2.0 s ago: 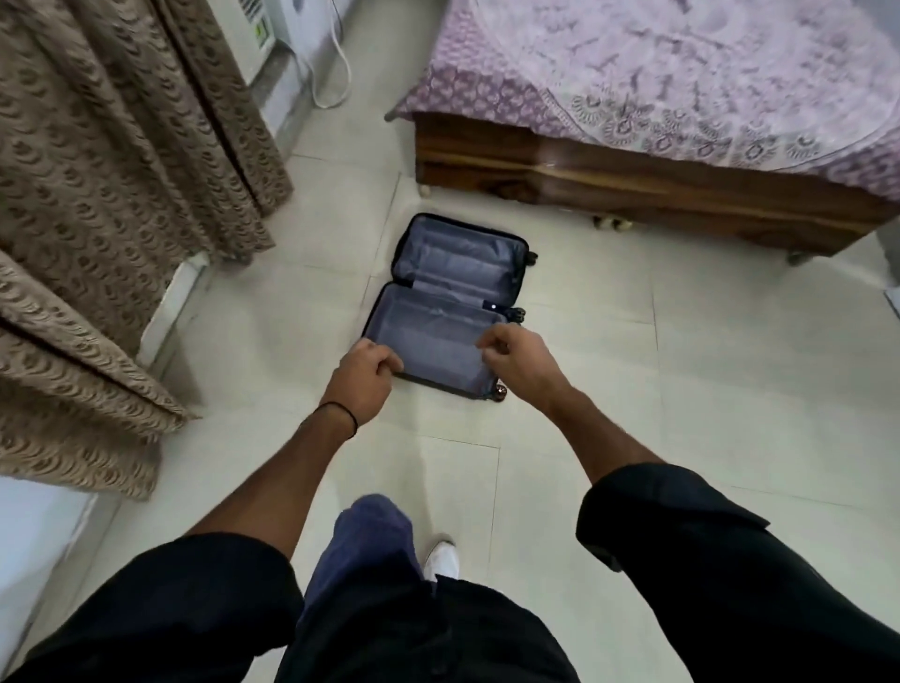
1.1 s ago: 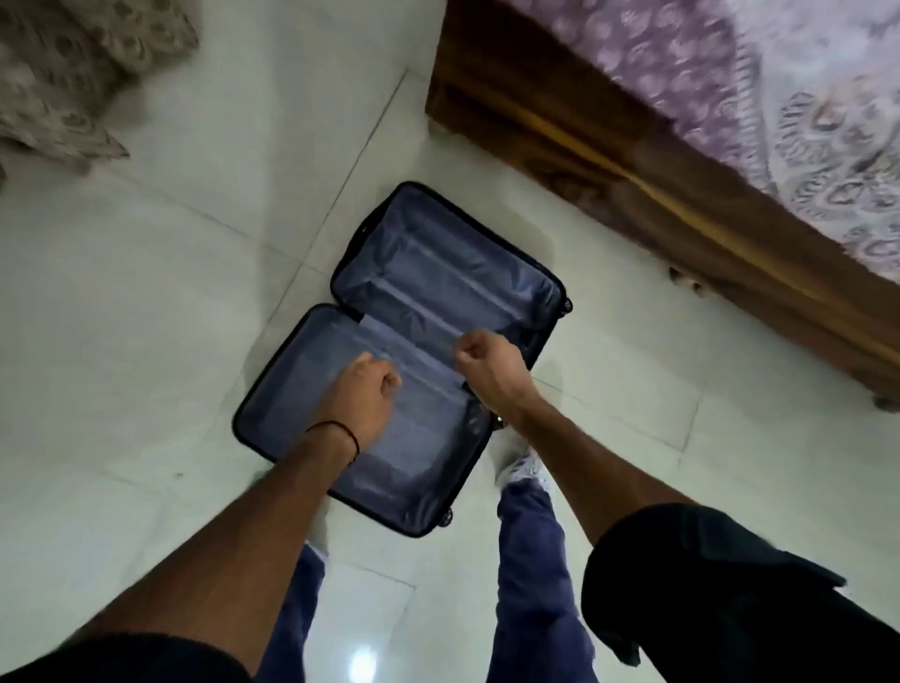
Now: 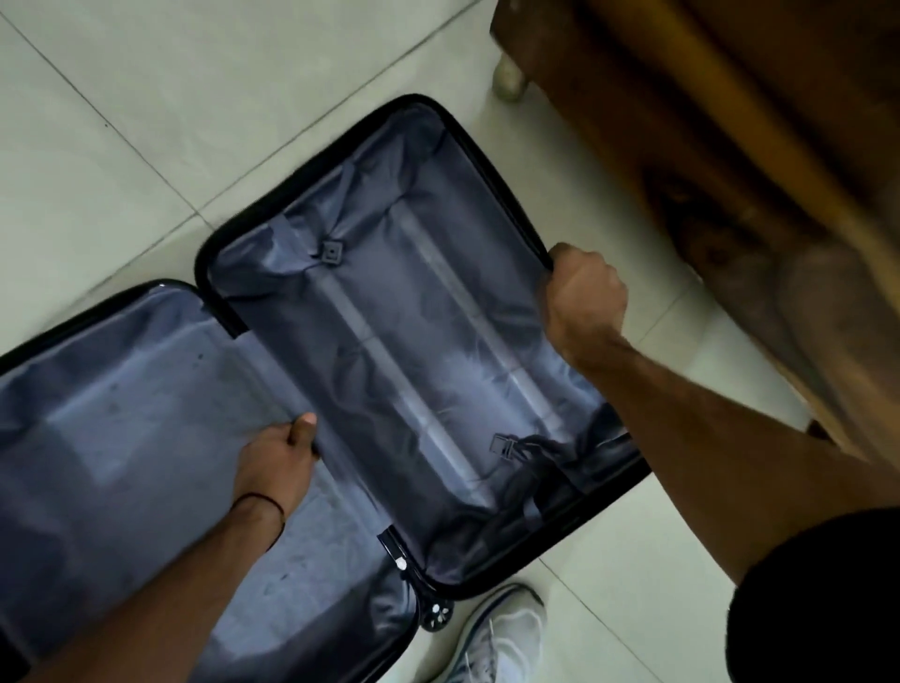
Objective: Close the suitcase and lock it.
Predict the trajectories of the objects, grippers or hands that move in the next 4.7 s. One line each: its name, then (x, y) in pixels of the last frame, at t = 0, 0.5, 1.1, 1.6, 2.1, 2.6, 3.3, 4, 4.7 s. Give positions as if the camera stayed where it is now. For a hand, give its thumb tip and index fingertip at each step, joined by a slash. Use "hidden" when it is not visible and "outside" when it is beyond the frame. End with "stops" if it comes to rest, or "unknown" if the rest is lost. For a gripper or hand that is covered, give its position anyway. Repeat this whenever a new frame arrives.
black hard-shell wheeled suitcase: (316, 415) (326, 342) (222, 469) (237, 469) (244, 449) (216, 449) (126, 381) outside (230, 583)
left hand: (308, 409)/(321, 451) (317, 288)/(341, 293) outside outside outside outside outside unknown
right hand: (571, 272)/(562, 268) (533, 150)/(576, 104) outside outside outside outside outside unknown

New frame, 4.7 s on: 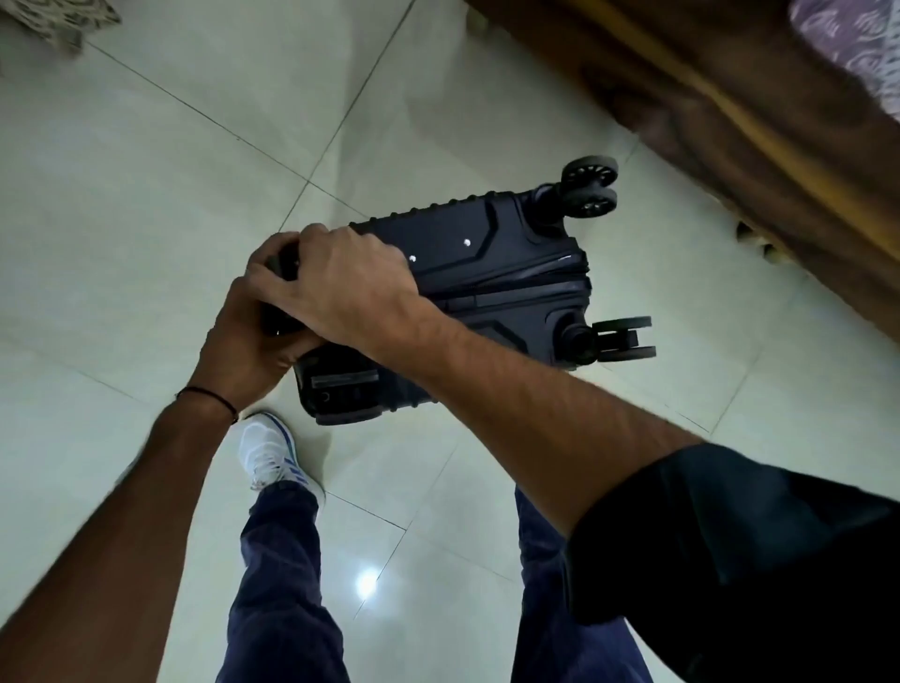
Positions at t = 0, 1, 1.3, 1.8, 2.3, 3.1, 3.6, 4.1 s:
black hard-shell wheeled suitcase: (443, 303) (388, 333) (386, 325) (388, 308) (381, 287) (391, 275) (391, 282) (374, 274)
left hand: (339, 328)/(317, 256) (272, 333)/(238, 282) (274, 335)/(242, 335) (277, 330)/(255, 336) (292, 377)/(258, 334) (349, 387)/(325, 355) (317, 346)/(267, 365) (262, 342)/(235, 299)
right hand: (252, 263)/(308, 281) (244, 327)/(227, 290) (254, 272)/(227, 279) (253, 256)/(224, 271) (241, 257)/(203, 280) (243, 252)/(223, 262) (246, 279)/(236, 291) (352, 213)/(354, 174)

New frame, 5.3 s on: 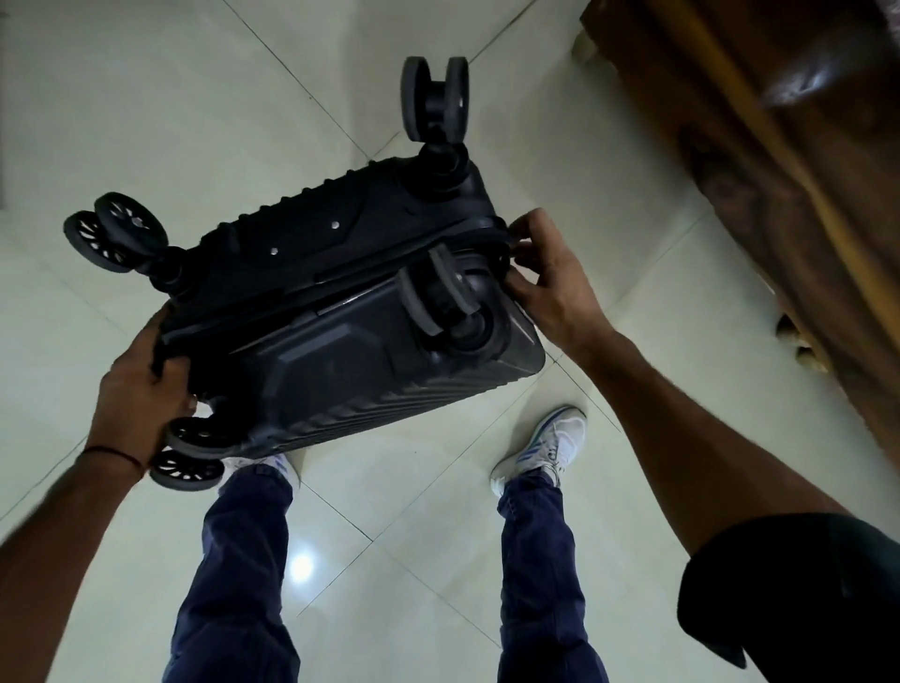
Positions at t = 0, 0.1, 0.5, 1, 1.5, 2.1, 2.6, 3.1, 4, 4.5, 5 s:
black hard-shell wheeled suitcase: (352, 310) (333, 310) (274, 327) (172, 370) (203, 369) (218, 368) (226, 368) (241, 373) (216, 384) (303, 388) (333, 406)
left hand: (176, 353)/(181, 297) (148, 347)/(169, 303) (91, 353)/(103, 336) (99, 400)/(102, 385) (73, 422)/(98, 343) (24, 360)/(95, 329) (70, 355)/(126, 340) (66, 378)/(134, 369) (251, 422)/(221, 406) (315, 379)/(304, 407) (354, 405)/(340, 434)
right hand: (504, 275)/(509, 255) (474, 274)/(484, 256) (371, 322)/(378, 299) (270, 393)/(274, 359) (235, 376)/(242, 341) (181, 370)/(188, 332) (224, 407)/(231, 384) (234, 387)/(249, 376) (212, 404)/(241, 450) (351, 443)/(360, 412) (374, 433)/(390, 413)

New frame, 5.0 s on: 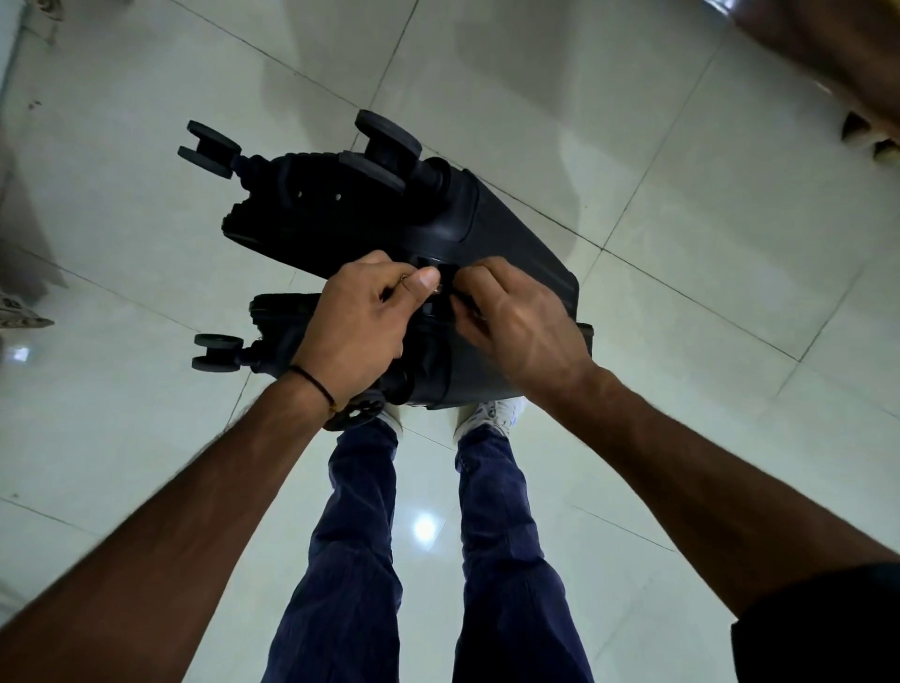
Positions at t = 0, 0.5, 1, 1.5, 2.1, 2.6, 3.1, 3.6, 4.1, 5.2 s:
black hard-shell wheeled suitcase: (415, 282) (434, 284) (446, 284) (507, 293) (573, 304) (598, 307) (592, 317) (594, 309) (553, 288) (546, 256)
left hand: (433, 266)/(428, 302) (465, 279)/(466, 316) (422, 267)/(415, 277) (493, 288)/(489, 299) (579, 306)/(568, 330) (576, 320)/(571, 339) (462, 361)/(457, 374) (462, 356)/(458, 379) (418, 331)/(409, 366) (433, 342)/(433, 370)
right hand: (455, 294)/(463, 283) (484, 303)/(485, 289) (527, 303)/(526, 292) (679, 310)/(676, 299) (606, 305)/(598, 293) (632, 322)/(643, 288) (647, 319)/(651, 307) (507, 374)/(505, 369) (449, 343)/(456, 335) (492, 316)/(488, 313)

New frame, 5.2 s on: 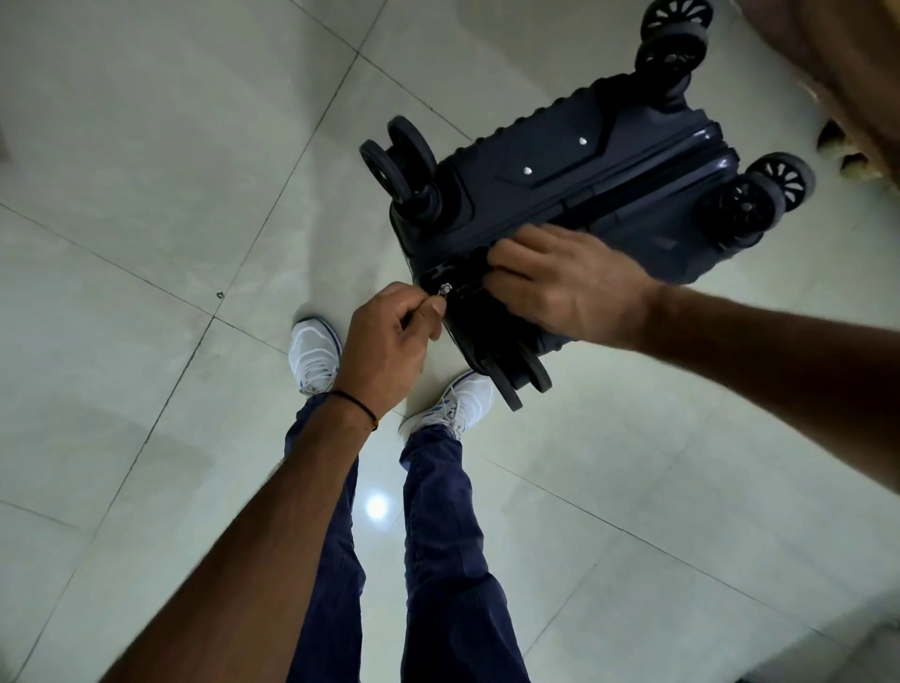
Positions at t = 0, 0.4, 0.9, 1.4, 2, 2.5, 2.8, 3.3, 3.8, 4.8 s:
black hard-shell wheeled suitcase: (570, 211) (569, 197) (596, 209) (547, 205) (521, 264) (513, 302) (517, 319) (504, 325) (500, 329) (489, 314)
left hand: (435, 298)/(432, 330) (440, 281)/(435, 316) (447, 336)/(453, 350) (423, 309)/(420, 335) (450, 284)/(435, 307) (498, 312)/(483, 329) (486, 338)/(472, 354) (329, 359)/(325, 381) (332, 355)/(337, 371) (328, 350)/(334, 369)
right hand: (504, 273)/(499, 271) (476, 267)/(517, 300) (563, 329)/(576, 311) (651, 210)/(708, 204) (700, 308)/(714, 304) (655, 318)/(670, 325) (508, 353)/(505, 324) (449, 345)/(445, 322) (399, 347)/(391, 315) (327, 318)/(328, 305)

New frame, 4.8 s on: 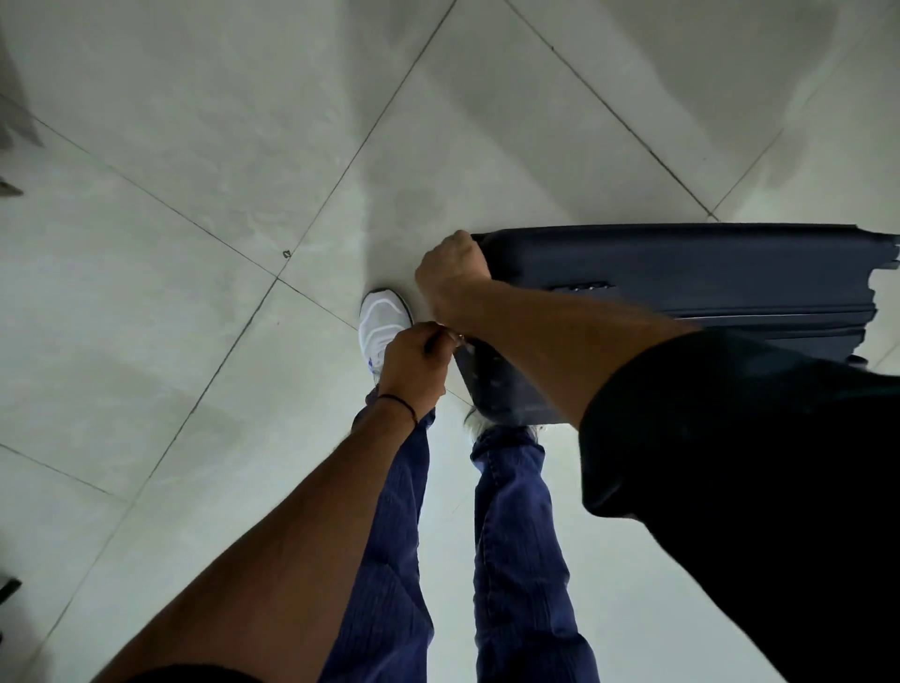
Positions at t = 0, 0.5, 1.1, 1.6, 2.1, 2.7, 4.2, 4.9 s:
black hard-shell wheeled suitcase: (661, 303) (727, 287) (898, 344) outside outside outside hidden outside
left hand: (444, 332)/(452, 356) (471, 218)/(461, 258) (695, 195)/(688, 237) (740, 271)/(700, 299) (647, 256)/(624, 282) (788, 311)/(751, 305) unknown
right hand: (438, 292)/(436, 276) (778, 241)/(793, 164) outside outside outside outside unknown

